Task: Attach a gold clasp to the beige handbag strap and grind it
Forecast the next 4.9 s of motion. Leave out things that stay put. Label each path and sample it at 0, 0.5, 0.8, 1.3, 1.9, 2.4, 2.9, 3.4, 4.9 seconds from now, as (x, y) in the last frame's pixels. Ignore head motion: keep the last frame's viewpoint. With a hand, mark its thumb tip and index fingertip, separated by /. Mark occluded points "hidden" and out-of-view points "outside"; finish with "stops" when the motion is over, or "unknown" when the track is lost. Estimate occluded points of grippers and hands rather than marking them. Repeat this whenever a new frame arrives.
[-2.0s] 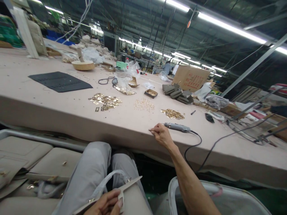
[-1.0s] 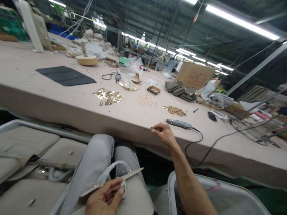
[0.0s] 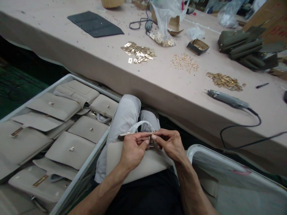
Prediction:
gold clasp: (152, 140) (151, 142) (151, 143) (151, 142) (153, 138) (154, 134) stops
left hand: (152, 140)/(152, 134) (152, 142)/(152, 134) (152, 138)/(152, 135) (152, 138)/(152, 135) (152, 137)/(153, 135) (155, 135)/(157, 135) (155, 135)/(157, 139) (154, 134)/(156, 139) (156, 139)/(155, 138)
right hand: (152, 137)/(150, 136) (151, 138)/(149, 137) (151, 139)/(148, 137) (152, 139)/(148, 138) (158, 139)/(151, 138) (157, 135)/(153, 139) (156, 134)/(154, 140) (154, 135)/(153, 138) (156, 131)/(155, 136)

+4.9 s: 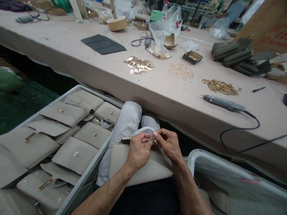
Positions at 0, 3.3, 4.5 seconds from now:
beige handbag: (141, 162) hidden (144, 136)
gold rectangular clasp plate: hidden (137, 69) (152, 104)
right hand: (154, 133)/(154, 139) (141, 71)/(139, 71) (152, 99)/(151, 100)

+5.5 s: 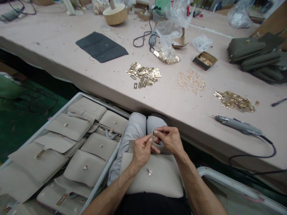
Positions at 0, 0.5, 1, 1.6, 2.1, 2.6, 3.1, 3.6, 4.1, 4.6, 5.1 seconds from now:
beige handbag: (152, 170) (152, 170) (152, 170) (151, 171) (151, 171) (151, 171) (151, 172) (151, 175) (151, 175) stops
gold rectangular clasp plate: (154, 135) (154, 134) (154, 135) (154, 137) (154, 137) (154, 137) (155, 138) (155, 139) (154, 139) (155, 139) (155, 141)
left hand: (154, 138)/(156, 133) (154, 138)/(157, 134) (154, 139)/(157, 133) (155, 139)/(157, 135) (155, 140)/(157, 134) (156, 139)/(157, 133) (156, 140)/(157, 135) (156, 141)/(157, 137) (156, 141)/(156, 136) (157, 142)/(157, 137) (157, 143)/(157, 139)
right hand: (153, 131)/(154, 132) (153, 131)/(154, 132) (155, 131)/(155, 132) (155, 132)/(154, 133) (156, 134)/(153, 133) (157, 134)/(152, 133) (157, 134)/(154, 134) (157, 136)/(156, 134) (156, 137)/(154, 136) (158, 138)/(154, 137) (158, 139)/(155, 139)

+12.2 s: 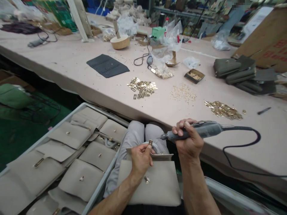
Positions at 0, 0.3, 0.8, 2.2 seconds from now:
gray corded rotary tool: (193, 131) (184, 134) (180, 139) (182, 143)
right hand: (185, 124)/(188, 124) (175, 127)/(177, 127) (168, 132)/(171, 132) (168, 136)/(171, 138)

